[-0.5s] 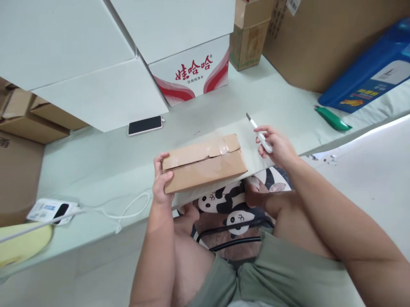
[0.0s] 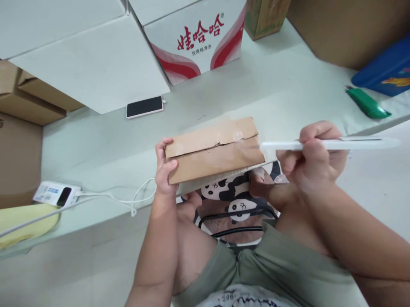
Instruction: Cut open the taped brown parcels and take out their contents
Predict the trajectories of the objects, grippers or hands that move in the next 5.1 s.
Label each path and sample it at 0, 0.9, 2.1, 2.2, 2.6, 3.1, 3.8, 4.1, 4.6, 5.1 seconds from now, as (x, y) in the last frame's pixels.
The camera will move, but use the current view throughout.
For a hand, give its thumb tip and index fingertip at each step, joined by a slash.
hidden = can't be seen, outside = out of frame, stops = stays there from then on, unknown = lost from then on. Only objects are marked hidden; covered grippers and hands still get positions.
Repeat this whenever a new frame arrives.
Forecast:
taped brown cardboard parcel: (215, 151) (214, 148) (219, 146) (218, 146) (216, 145) (218, 155) (222, 160) (222, 162) (224, 150) (221, 115)
white utility knife: (324, 145) (299, 154) (327, 143) (355, 139) (268, 122) (261, 117) stops
yellow snack box: hidden hidden hidden hidden hidden (220, 157) (220, 157) (219, 163) (207, 129) (138, 34)
left hand: (176, 162)/(171, 142) (178, 161)/(171, 141) (183, 161)/(175, 140) (181, 160)/(174, 139) (177, 156)/(167, 139) (174, 155)/(172, 157) (154, 156)/(158, 169) (232, 180)/(231, 170) (203, 149)/(205, 128) unknown
right hand: (299, 138)/(295, 142) (272, 151)/(264, 153) (303, 133)/(292, 136) (331, 123)/(313, 129) (270, 130)/(265, 117) (260, 158)/(251, 136) (264, 168)/(240, 162) (264, 171)/(243, 163) (266, 155)/(254, 146) (241, 119)/(235, 105)

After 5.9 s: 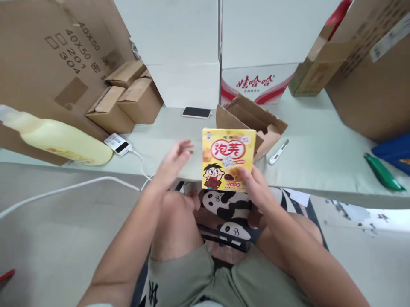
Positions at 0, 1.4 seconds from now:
yellow snack box: (228, 159) (313, 106)
left hand: (197, 153)/(197, 143) (224, 144)/(219, 151)
right hand: (235, 167)/(229, 168) (316, 104)/(320, 107)

